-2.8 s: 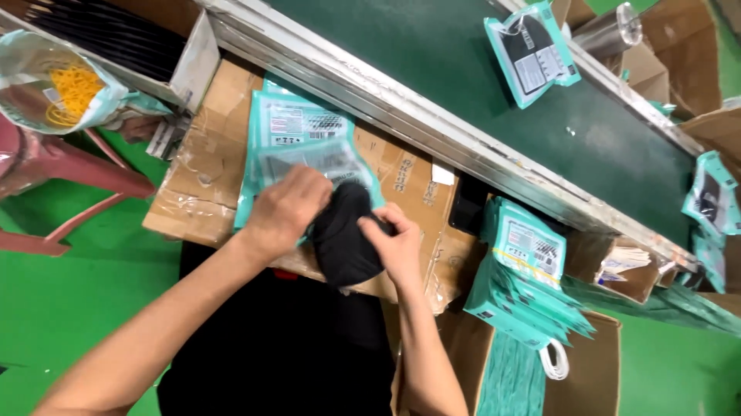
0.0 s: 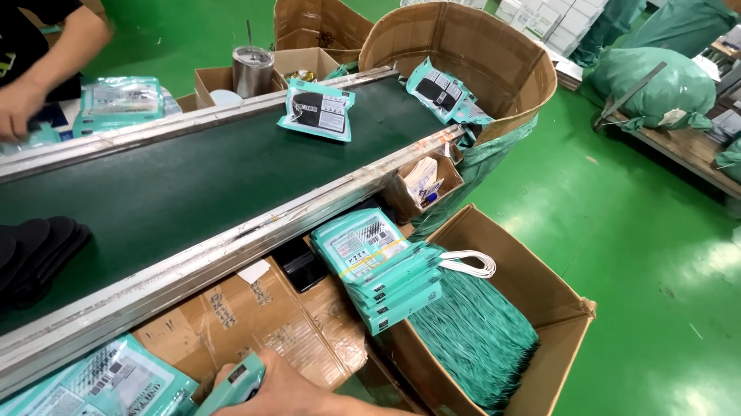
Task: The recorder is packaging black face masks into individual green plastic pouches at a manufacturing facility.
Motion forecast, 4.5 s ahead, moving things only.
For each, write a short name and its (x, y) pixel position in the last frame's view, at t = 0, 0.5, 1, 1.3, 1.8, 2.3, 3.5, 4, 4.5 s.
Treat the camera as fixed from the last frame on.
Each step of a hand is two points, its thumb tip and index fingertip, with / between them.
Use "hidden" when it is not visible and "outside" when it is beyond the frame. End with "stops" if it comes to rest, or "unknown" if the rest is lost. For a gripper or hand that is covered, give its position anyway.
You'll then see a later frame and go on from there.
green plastic pouch: (232, 388) (439, 93) stops
stack of black masks: (37, 257) (37, 257) (37, 257) (37, 257) (28, 231) (297, 304) (253, 351) (264, 355) (279, 367)
pile of empty green pouches: (104, 387) (104, 387) outside outside stops
right hand: outside (289, 267)/(277, 254) (155, 381)/(154, 359) (174, 382)/(165, 359) (199, 371)/(181, 360) (273, 323)/(259, 301) (278, 349)/(267, 320) (278, 371)/(279, 297) (285, 378)/(278, 321)

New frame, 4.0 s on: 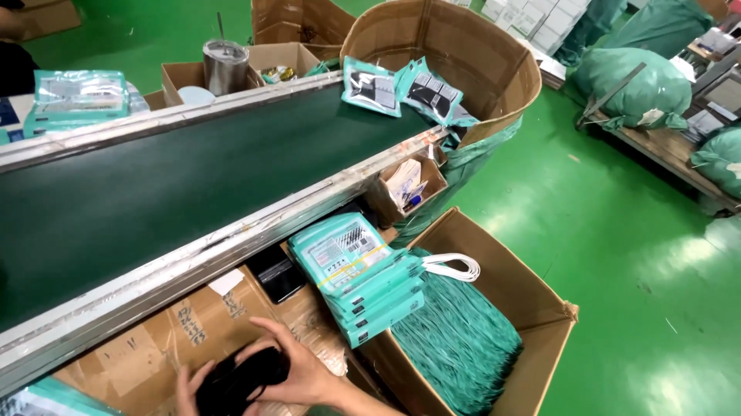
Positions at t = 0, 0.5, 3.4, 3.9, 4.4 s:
stack of black masks: (241, 379) (257, 392) hidden hidden hidden
green plastic pouch: (41, 404) (41, 404) outside (234, 411) outside
left hand: (256, 400)/(190, 368) (252, 401)/(217, 378) unknown
right hand: (250, 402)/(251, 321) (260, 406)/(251, 346) outside (234, 374)/(241, 372) outside

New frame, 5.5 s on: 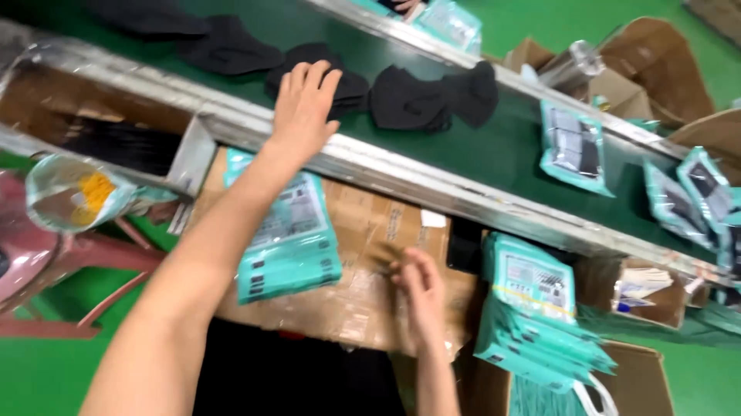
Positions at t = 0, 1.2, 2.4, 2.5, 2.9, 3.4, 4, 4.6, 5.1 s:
stack of black masks: (324, 86) (433, 49) (414, 255) (403, 277) (326, 263) (208, 323) (377, 242) (409, 275) (398, 243)
green plastic pouch: (289, 214) (289, 214) (289, 214) (289, 214) (289, 214) (289, 214) (289, 214) (289, 214) (276, 199)
left hand: (333, 119)/(334, 77) (414, 78)/(416, 57) (380, 257)/(360, 215) (388, 285)/(369, 232) (317, 284)/(298, 253) (204, 345)/(197, 322) (347, 267)/(328, 229) (390, 294)/(379, 237) (287, 252)/(290, 244)
right hand: (410, 265)/(409, 252) (505, 158)/(513, 144) (423, 270)/(457, 224) (398, 296)/(429, 248) (386, 242)/(383, 214) (112, 158)/(97, 148) (391, 260)/(431, 205) (397, 298)/(409, 258) (417, 239)/(411, 230)

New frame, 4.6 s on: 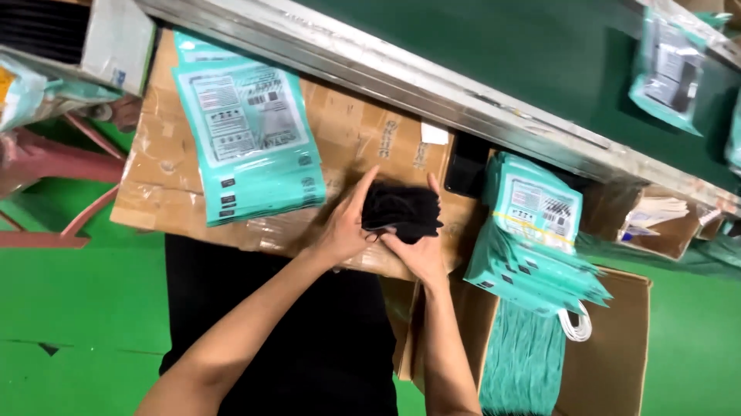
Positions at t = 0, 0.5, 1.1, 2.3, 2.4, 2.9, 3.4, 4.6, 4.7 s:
stack of black masks: (402, 211) (392, 175) (324, 215) (322, 190) (325, 229) (325, 273) (327, 262) hidden hidden
green plastic pouch: (245, 118) (251, 112) (292, 144) (324, 182) (320, 203) (353, 255) (350, 248) outside outside
stack of black masks: hidden hidden outside outside outside outside outside (488, 126) (497, 201)
left hand: (378, 230)/(372, 166) (263, 174)/(266, 165) (276, 182)/(275, 176) (343, 298)/(347, 277) (296, 299)/(289, 260) (285, 252)/(284, 241) (324, 224)/(321, 216) (451, 113)/(469, 103) (457, 191)/(474, 182)
right hand: (385, 235)/(403, 193) (415, 172)/(409, 161) (337, 198)/(351, 191) (382, 212)/(394, 183) (384, 225)/(399, 200) (424, 207)/(422, 197) (388, 211)/(391, 210) (493, 208)/(525, 182) (497, 221)/(546, 195)

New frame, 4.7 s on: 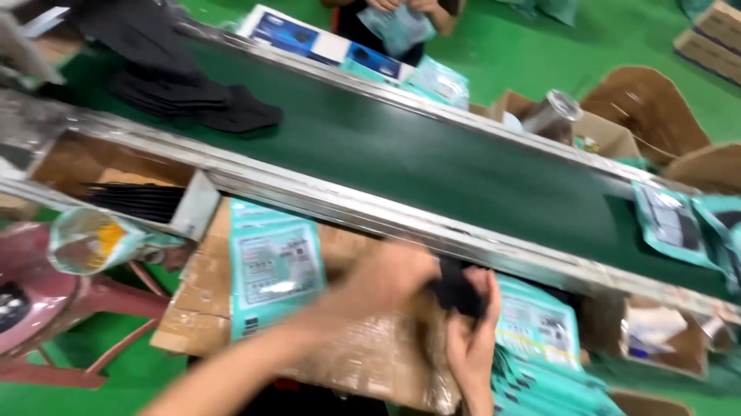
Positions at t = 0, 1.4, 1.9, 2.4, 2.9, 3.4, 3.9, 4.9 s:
stack of black masks: (459, 287) (385, 289) (327, 321) (344, 295) (358, 241) (344, 295) (339, 337) (340, 321)
green plastic pouch: (278, 266) (271, 250) (287, 258) (317, 248) (342, 249) (356, 296) (365, 327) (368, 314)
left hand: (422, 280)/(433, 271) (274, 295)/(279, 289) (283, 289)/(285, 276) (315, 296)/(316, 285) (362, 328)/(369, 313) (326, 294)/(324, 280) (324, 297)/(322, 291) (332, 293)/(336, 283)
right hand: (463, 304)/(493, 276) (404, 288)/(401, 279) (337, 307)/(343, 305) (356, 289)/(366, 266) (372, 292)/(366, 292) (393, 294)/(400, 277) (410, 291)/(408, 285) (387, 295)/(388, 292)

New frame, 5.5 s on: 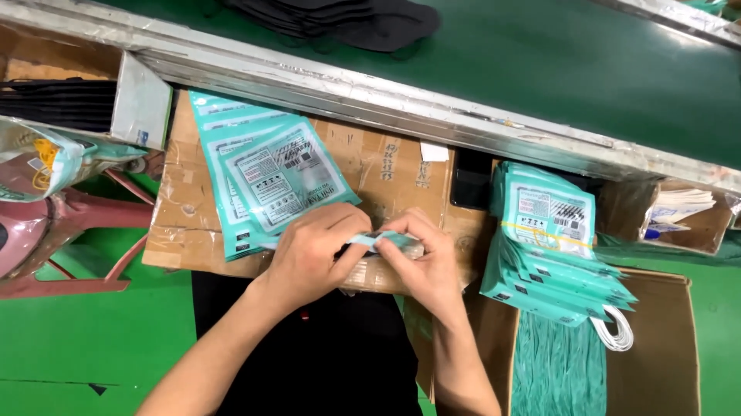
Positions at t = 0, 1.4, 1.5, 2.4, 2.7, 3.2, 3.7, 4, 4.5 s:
stack of black masks: (342, 20) (446, 246) (451, 243) (412, 243) (368, 294) (404, 257) (411, 248) (420, 236) (434, 227)
left hand: (367, 237)/(362, 233) (404, 224)/(421, 207) (401, 245)/(415, 209) outside (307, 215)/(305, 212) (374, 232)/(375, 222) (401, 281)/(381, 208) (391, 256)/(383, 211) (302, 230)/(298, 228)
right hand: (377, 247)/(380, 238) (443, 237)/(481, 200) (435, 242)/(458, 216) (419, 253)/(430, 234) (386, 284)/(383, 266) (411, 268)/(425, 240) (397, 261)/(446, 210) (422, 256)/(433, 230) (453, 237)/(467, 216)

